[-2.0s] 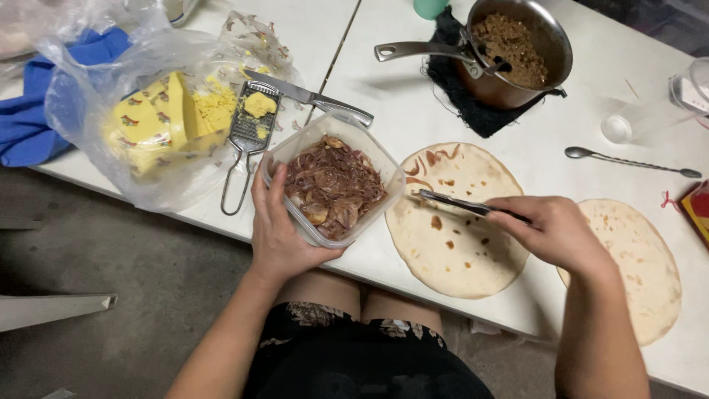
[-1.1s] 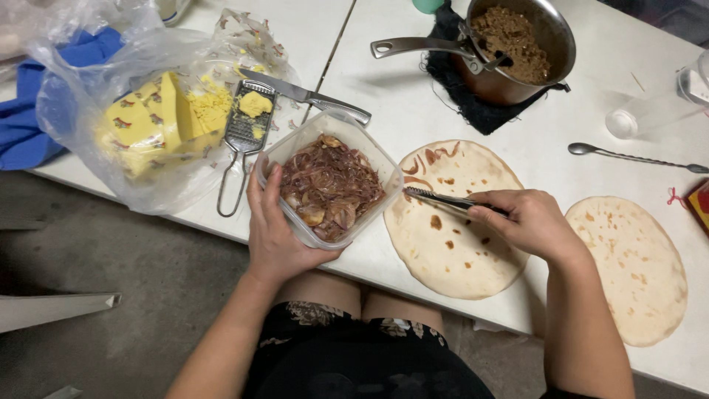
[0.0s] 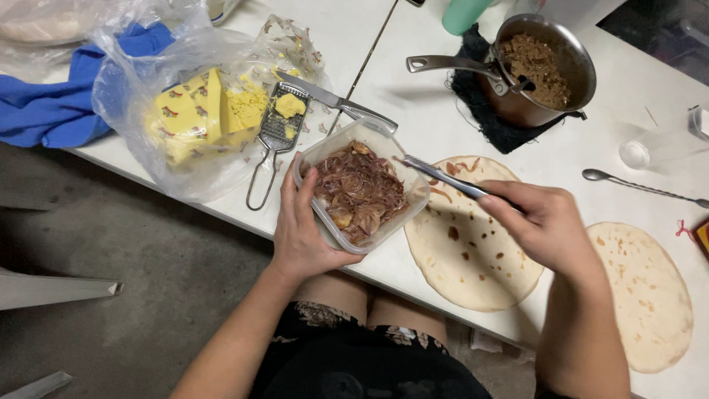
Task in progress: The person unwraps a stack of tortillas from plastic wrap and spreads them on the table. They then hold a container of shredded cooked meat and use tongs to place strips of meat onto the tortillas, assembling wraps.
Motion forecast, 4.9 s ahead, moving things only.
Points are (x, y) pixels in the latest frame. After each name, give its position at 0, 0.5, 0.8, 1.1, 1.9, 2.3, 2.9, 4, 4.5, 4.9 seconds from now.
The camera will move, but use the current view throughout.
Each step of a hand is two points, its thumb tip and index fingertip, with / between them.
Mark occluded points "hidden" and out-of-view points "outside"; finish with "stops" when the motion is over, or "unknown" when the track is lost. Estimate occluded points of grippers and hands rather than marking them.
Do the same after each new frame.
metal tongs with black grips: (460, 184) (483, 229) (479, 225) (488, 225) (482, 222) (482, 223) (482, 220) (484, 218) (436, 197) (408, 189)
right hand: (486, 203)/(483, 187) (499, 245)/(504, 232) (490, 241)/(498, 230) (501, 242)/(509, 228) (496, 237)/(503, 222) (493, 238)/(501, 225) (494, 237)/(503, 224) (497, 234)/(504, 220) (458, 215)/(460, 198) (422, 202)/(429, 188)

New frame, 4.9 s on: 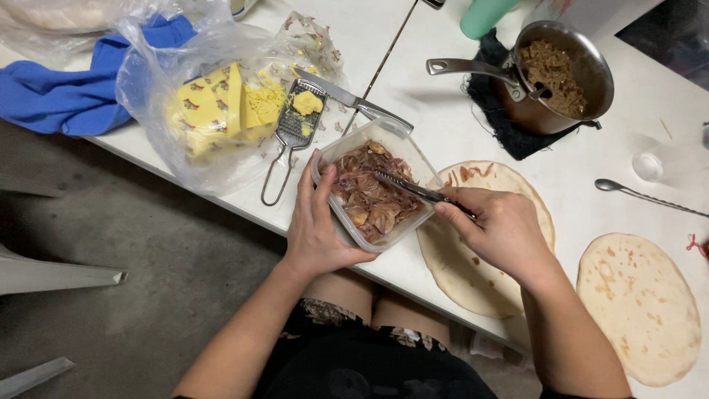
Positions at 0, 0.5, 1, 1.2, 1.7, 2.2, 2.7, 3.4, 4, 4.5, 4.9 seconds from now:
metal tongs with black grips: (425, 194) (506, 203) (496, 222) (493, 220) (494, 226) (495, 226) (494, 230) (495, 235) (499, 237) (511, 232) (498, 228)
right hand: (439, 208)/(445, 193) (527, 223)/(531, 204) (517, 234)/(518, 225) (510, 233)/(515, 223) (511, 241)/(515, 230) (511, 241)/(515, 230) (509, 245)/(511, 232) (507, 248)/(510, 238) (511, 254)/(519, 244) (530, 252)/(535, 236) (513, 243)/(519, 229)

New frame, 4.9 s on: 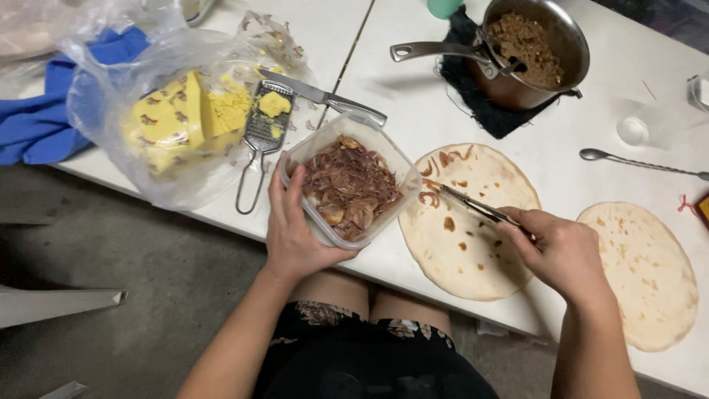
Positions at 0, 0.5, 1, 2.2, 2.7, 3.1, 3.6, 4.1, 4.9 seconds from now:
metal tongs with black grips: (485, 211) (480, 218) (479, 216) (429, 194) (410, 177) (466, 179) (463, 233) (468, 228) (457, 228)
right hand: (502, 225)/(507, 210) (496, 233)/(502, 219) (493, 232)/(499, 218) (447, 213)/(455, 192) (421, 189)/(429, 178) (490, 196)/(487, 184) (483, 246)/(477, 242) (484, 245)/(486, 235) (467, 243)/(470, 235)

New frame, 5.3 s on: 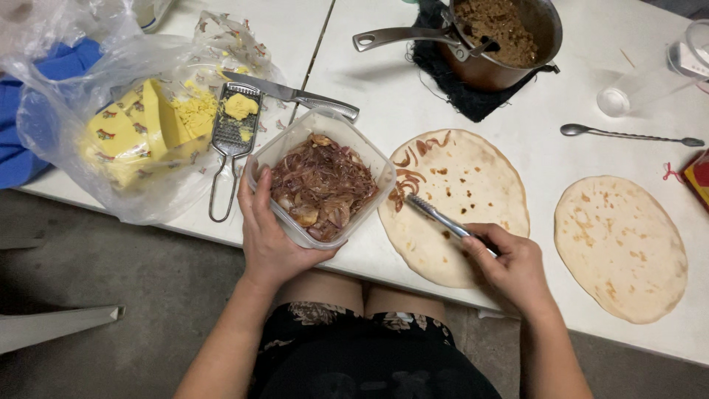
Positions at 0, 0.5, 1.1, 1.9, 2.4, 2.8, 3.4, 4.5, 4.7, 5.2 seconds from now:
metal tongs with black grips: (451, 225) (449, 225) (444, 223) (392, 183) (424, 177) (466, 233) (455, 226) (449, 234) (430, 229) (441, 233)
right hand: (463, 239)/(465, 229) (462, 239)/(464, 230) (460, 239)/(463, 230) (405, 197)/(413, 185) (449, 192)/(447, 180) (487, 243)/(483, 234) (470, 238)/(472, 230) (462, 250)/(465, 240) (449, 246)/(450, 236) (456, 249)/(457, 241)

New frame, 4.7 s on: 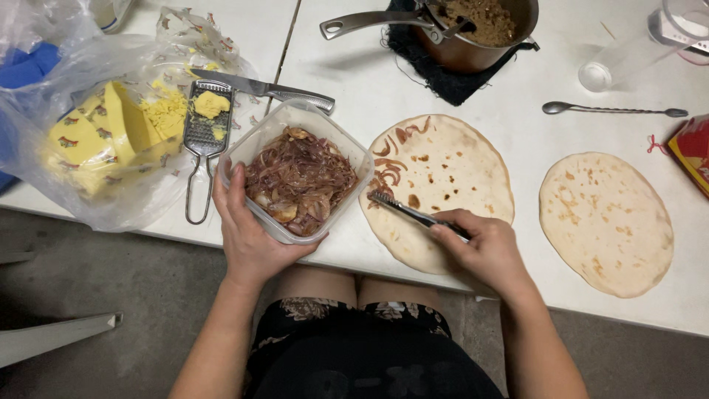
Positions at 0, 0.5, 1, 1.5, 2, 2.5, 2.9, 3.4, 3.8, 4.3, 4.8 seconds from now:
metal tongs with black grips: (419, 216) (431, 220) (422, 223) (421, 223) (417, 232) (418, 227) (429, 232) (421, 225) (425, 222) (426, 225) (427, 235)
right hand: (438, 232)/(439, 222) (446, 234)/(446, 226) (436, 237)/(439, 227) (436, 240)/(441, 225) (432, 254)/(440, 235) (434, 243)/(432, 235) (443, 246)/(444, 233) (432, 240)/(437, 229) (436, 236)/(439, 225) (435, 242)/(438, 229) (441, 249)/(444, 236)

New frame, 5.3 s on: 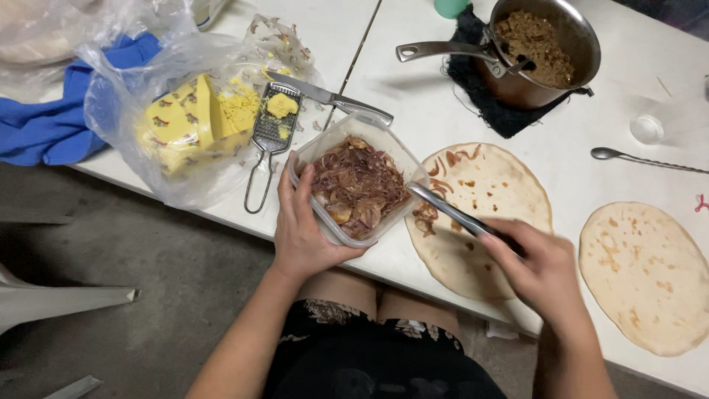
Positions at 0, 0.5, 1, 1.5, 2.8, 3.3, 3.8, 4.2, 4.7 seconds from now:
clear plastic container of shredded meat: (359, 181) (360, 178) (358, 180) (352, 179) (354, 177) (355, 176) (347, 177) stops
metal tongs with black grips: (463, 218) (416, 180) (490, 219) (469, 257) (420, 176) (438, 166) (512, 253) (476, 251) (484, 256)
left hand: (370, 244)/(308, 164) (372, 242)/(308, 163) (367, 245)/(306, 164) (364, 240)/(299, 165) (364, 244)/(302, 161) (366, 244)/(301, 159) (362, 241)/(295, 163) stops
right hand: (486, 238)/(487, 222) (429, 192)/(434, 180) (519, 236)/(512, 224) (489, 269)/(490, 257) (430, 187)/(437, 182) (458, 181)/(461, 170) (532, 267)/(536, 257) (492, 266)/(496, 252) (497, 273)/(501, 261)

